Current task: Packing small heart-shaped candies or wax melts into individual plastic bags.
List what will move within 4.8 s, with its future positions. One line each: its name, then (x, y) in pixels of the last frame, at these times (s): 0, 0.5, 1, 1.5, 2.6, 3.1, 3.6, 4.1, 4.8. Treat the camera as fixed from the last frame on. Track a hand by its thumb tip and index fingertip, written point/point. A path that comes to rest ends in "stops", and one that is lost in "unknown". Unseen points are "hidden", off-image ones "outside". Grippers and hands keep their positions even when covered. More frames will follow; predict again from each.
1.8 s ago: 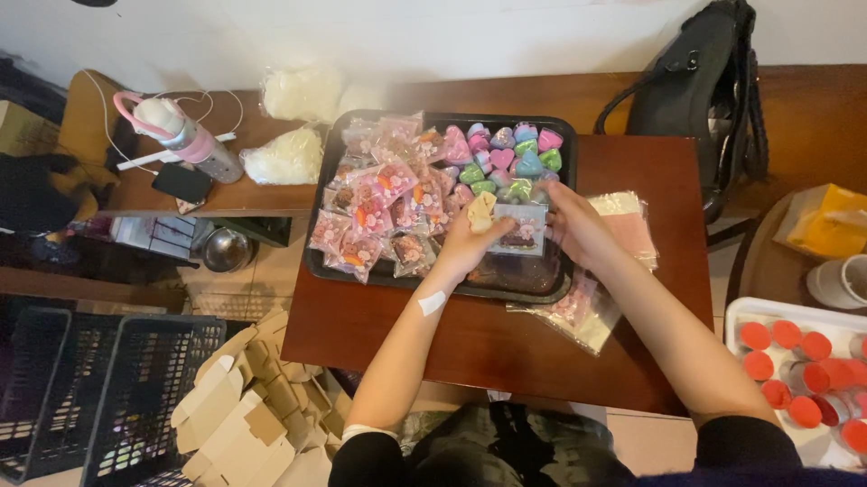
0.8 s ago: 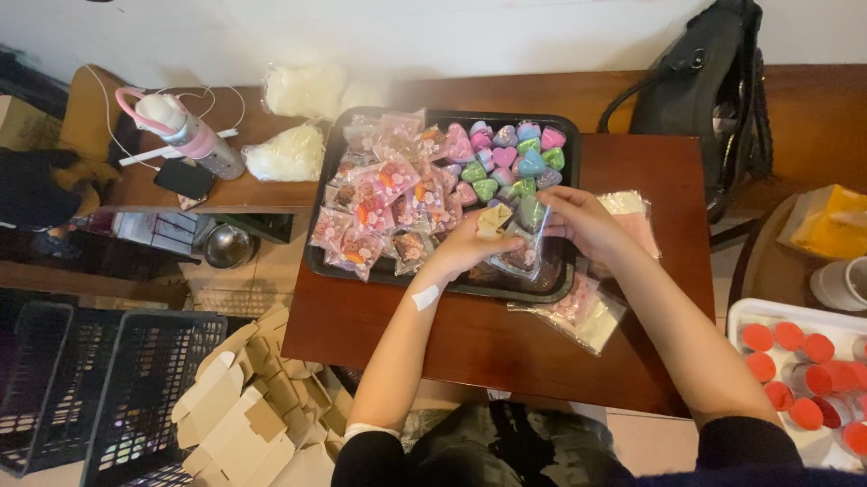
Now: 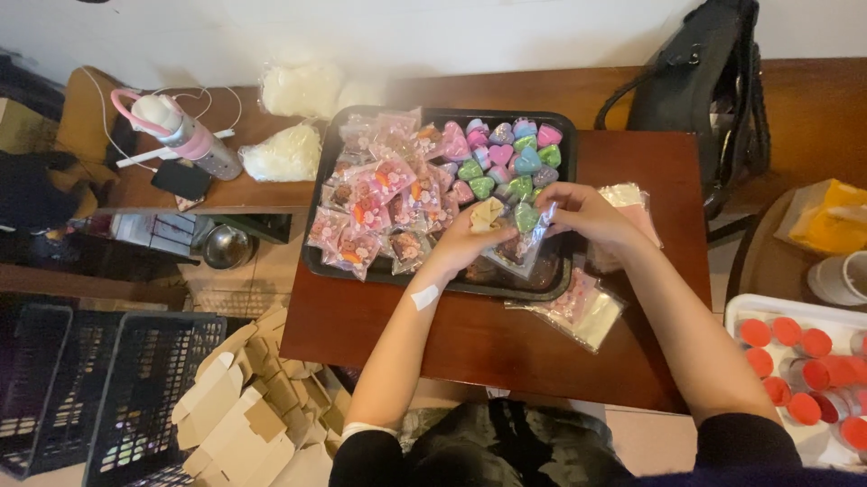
crumpled beige wiping cloth: (486, 215) (488, 216) (480, 210) (472, 207) (487, 225) (485, 238) (482, 236) (487, 237) (483, 224)
green glitter heart: (526, 216) (526, 219) (519, 215) (515, 217) (519, 236) (514, 247) (513, 246) (514, 241) (510, 232)
small printed plastic bag: (522, 243) (523, 244) (516, 227) (514, 220) (519, 232) (515, 243) (514, 244) (513, 239) (510, 231)
left hand: (511, 233)/(507, 215) (514, 234)/(508, 211) (510, 224)/(500, 199) (502, 212)/(497, 195) (507, 239)/(493, 220) (500, 258)/(491, 237) (499, 249)/(494, 241) (499, 247)/(494, 238) (502, 237)/(491, 212)
right hand: (541, 213)/(536, 209) (541, 213)/(535, 210) (538, 207)/(523, 200) (530, 206)/(526, 190) (533, 234)/(541, 238) (528, 256)/(539, 253) (530, 261)/(543, 255) (533, 256)/(544, 243) (535, 259)/(532, 251)

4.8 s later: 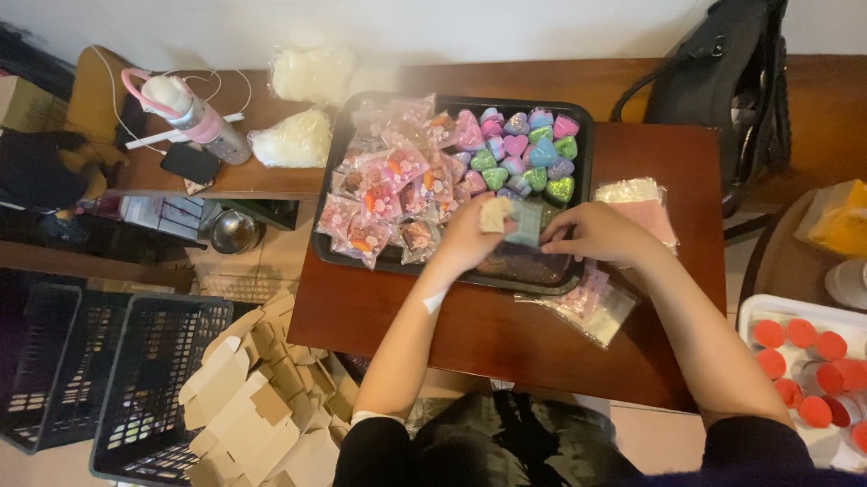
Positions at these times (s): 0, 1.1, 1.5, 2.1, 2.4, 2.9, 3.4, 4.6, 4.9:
crumpled beige wiping cloth: (494, 215) (499, 204) (510, 214) (513, 227) (526, 217) (512, 211) (515, 209) (506, 222) (505, 228)
small printed plastic bag: (523, 223) (447, 136) stops
purple glitter heart: hidden (538, 201) (526, 213) (525, 228) (542, 209) (523, 219) (527, 210) (521, 214) (520, 201)
left hand: (514, 230)/(503, 203) (496, 204)/(496, 179) (492, 191)/(526, 191) (510, 199)/(534, 205) (521, 203)/(546, 198) (501, 201)/(522, 207) (524, 207)/(525, 198) (504, 201)/(522, 189) (506, 195)/(521, 186)
right hand: (548, 252)/(545, 244) (529, 217)/(546, 182) (520, 228)/(527, 199) (516, 243)/(525, 206) (523, 227)/(548, 189) (513, 242)/(525, 201) (522, 230)/(533, 193) (517, 233)/(531, 200) (526, 217)/(539, 180)

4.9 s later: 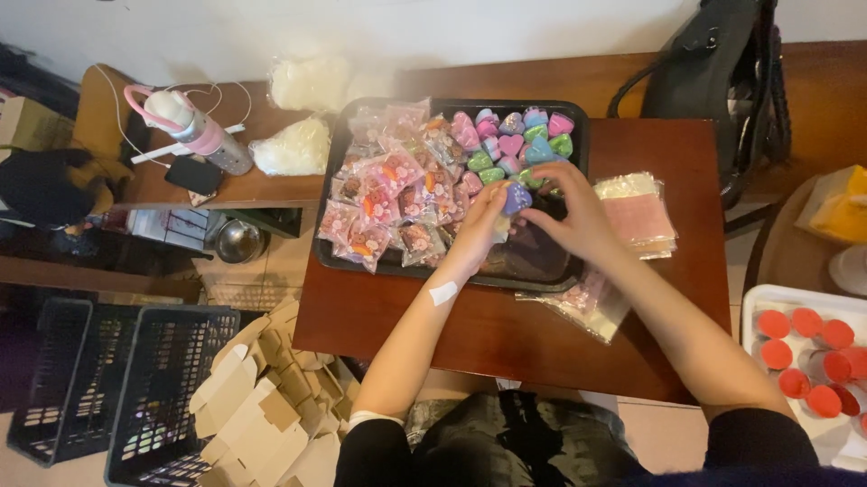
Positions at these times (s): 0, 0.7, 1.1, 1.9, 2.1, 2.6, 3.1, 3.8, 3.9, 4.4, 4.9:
crumpled beige wiping cloth: (501, 226) (537, 222) (606, 241) (556, 221) (515, 225) (497, 218) (479, 204) (496, 212) (497, 212) (478, 203) (476, 205)
purple glitter heart: (516, 199) (553, 221) (616, 251) (579, 206) (528, 199) (517, 200) (501, 192) (536, 192) (546, 184) (535, 202) (558, 181)
small pink printed plastic bag: hidden (615, 207) (616, 189) (627, 152) (568, 184) (562, 200) (551, 221) (548, 252) (540, 242) (518, 229) (516, 216)
left hand: (502, 193)/(517, 184) (552, 231)/(544, 205) (614, 252)/(613, 231) (570, 199)/(567, 187) (511, 191)/(526, 179) (500, 196)/(502, 182) (492, 196)/(485, 180) (530, 234)/(506, 189) (523, 230)/(507, 191) (504, 212)/(484, 183) (507, 211)/(484, 191)
right hand: (521, 214)/(533, 177) (609, 194)/(616, 188) (620, 158)/(625, 157) (675, 127)/(661, 134) (597, 162)/(582, 165) (586, 173)/(581, 168) (580, 192)/(577, 174) (530, 214)/(540, 179) (536, 204)/(552, 170) (533, 215)/(530, 195) (551, 195)/(561, 167)

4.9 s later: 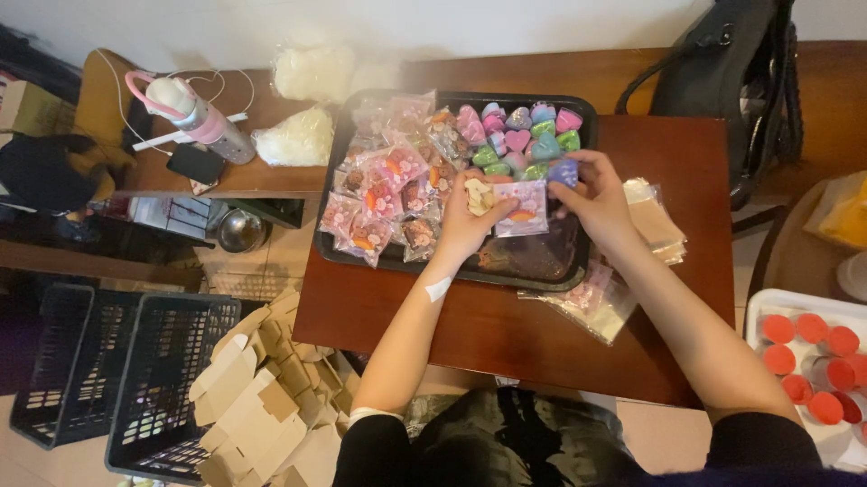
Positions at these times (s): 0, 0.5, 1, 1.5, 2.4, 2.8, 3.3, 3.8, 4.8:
crumpled beige wiping cloth: (480, 196) (488, 202) (494, 209) (487, 200) (481, 201) (484, 203) (484, 203) (498, 209) (487, 201)
purple glitter heart: (564, 173) (540, 190) (533, 207) (536, 206) (528, 204) (523, 214) (529, 219) (538, 210) (530, 192)
small pink printed plastic bag: (520, 208) (519, 229) (521, 240) (519, 234) (522, 218) (517, 224) (522, 230) (536, 216) (529, 192)
left hand: (511, 203)/(488, 182) (516, 222)/(504, 199) (522, 236)/(521, 204) (515, 210)/(511, 194) (506, 198)/(497, 192) (509, 199)/(498, 195) (509, 200)/(497, 198) (523, 210)/(513, 198) (515, 203)/(503, 187)
right hand: (556, 186)/(567, 158) (546, 211)/(533, 171) (545, 221)/(526, 190) (546, 222)/(529, 188) (548, 197)/(540, 190) (542, 205)/(539, 204) (544, 196)/(537, 194) (547, 186)/(542, 176) (549, 188)/(549, 182)

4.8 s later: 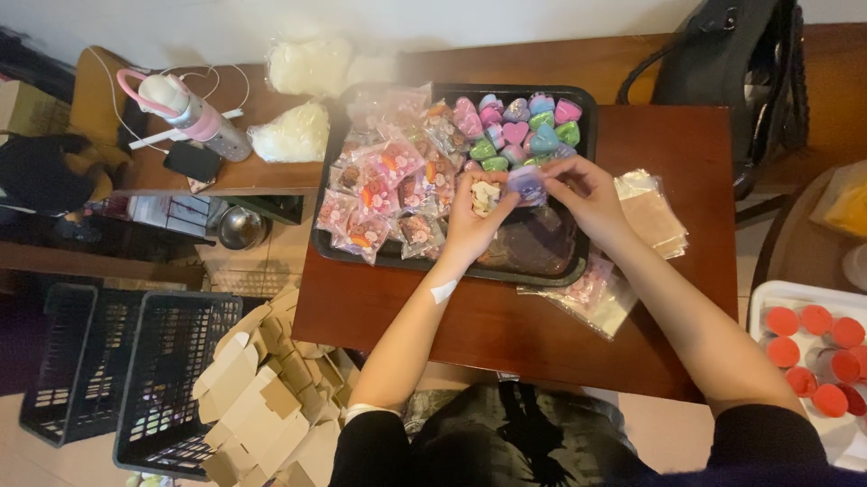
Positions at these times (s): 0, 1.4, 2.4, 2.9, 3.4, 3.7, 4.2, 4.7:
crumpled beige wiping cloth: (485, 198) (506, 227) (491, 210) (495, 211) (501, 211) (491, 201) (466, 193) (435, 184)
purple glitter heart: (528, 187) (538, 207) (527, 202) (523, 208) (525, 208) (525, 193) hidden hidden
small pink printed plastic bag: (527, 187) (529, 208) (524, 202) (522, 208) (524, 208) (525, 193) (435, 144) (438, 147)
left hand: (513, 198)/(501, 183) (523, 245)/(515, 218) (512, 215)/(495, 207) (512, 213)/(496, 204) (512, 216)/(497, 195) (511, 203)/(501, 194) (425, 184)/(431, 152) (440, 169)/(434, 167)
right hand: (547, 183)/(548, 177) (545, 195)/(547, 194) (548, 192)/(549, 193) (540, 204)/(555, 195) (544, 206)/(546, 197) (546, 192)/(549, 182) (514, 224)/(510, 217) (522, 216)/(517, 207)

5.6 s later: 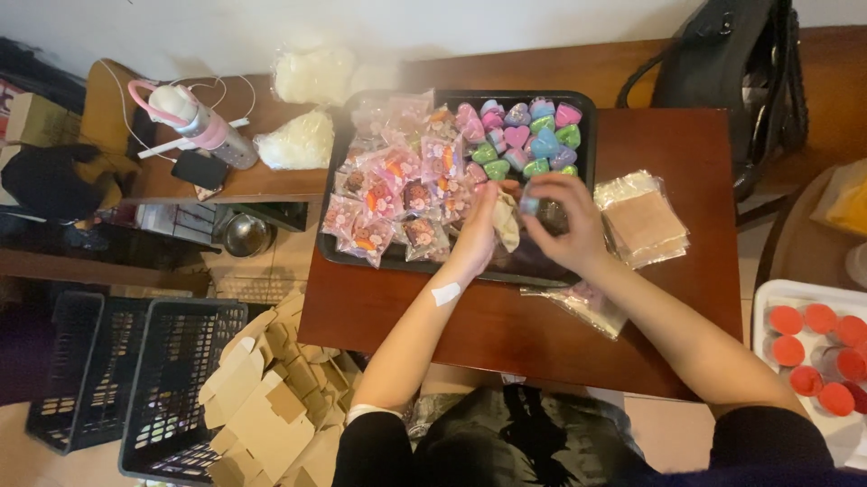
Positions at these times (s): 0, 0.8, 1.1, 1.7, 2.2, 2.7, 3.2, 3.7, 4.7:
crumpled beige wiping cloth: (505, 221) (505, 211) (527, 194) (508, 199) (516, 223) (512, 216) (494, 189) hidden hidden
teal-green glitter heart: (531, 204) (518, 223) (535, 202) (518, 214) (522, 212) (532, 196) (524, 224) (522, 221) (519, 215)
small pink printed plastic bag: hidden hidden hidden hidden hidden hidden hidden (623, 207) (645, 189)
left hand: (488, 184)/(514, 186) (501, 196)/(501, 186) (509, 196)/(526, 180) (500, 193)/(518, 192) (505, 199)/(520, 198) (504, 198)/(508, 188) (478, 195)/(489, 159) (549, 226)/(548, 214) (608, 245)/(590, 239)
right hand: (525, 217)/(535, 192) (513, 239)/(517, 208) (522, 217)/(536, 187) (509, 235)/(519, 191) (511, 232)/(520, 191) (519, 216)/(528, 178) (519, 247)/(528, 198) (627, 257)/(617, 206) (638, 161)/(660, 165)

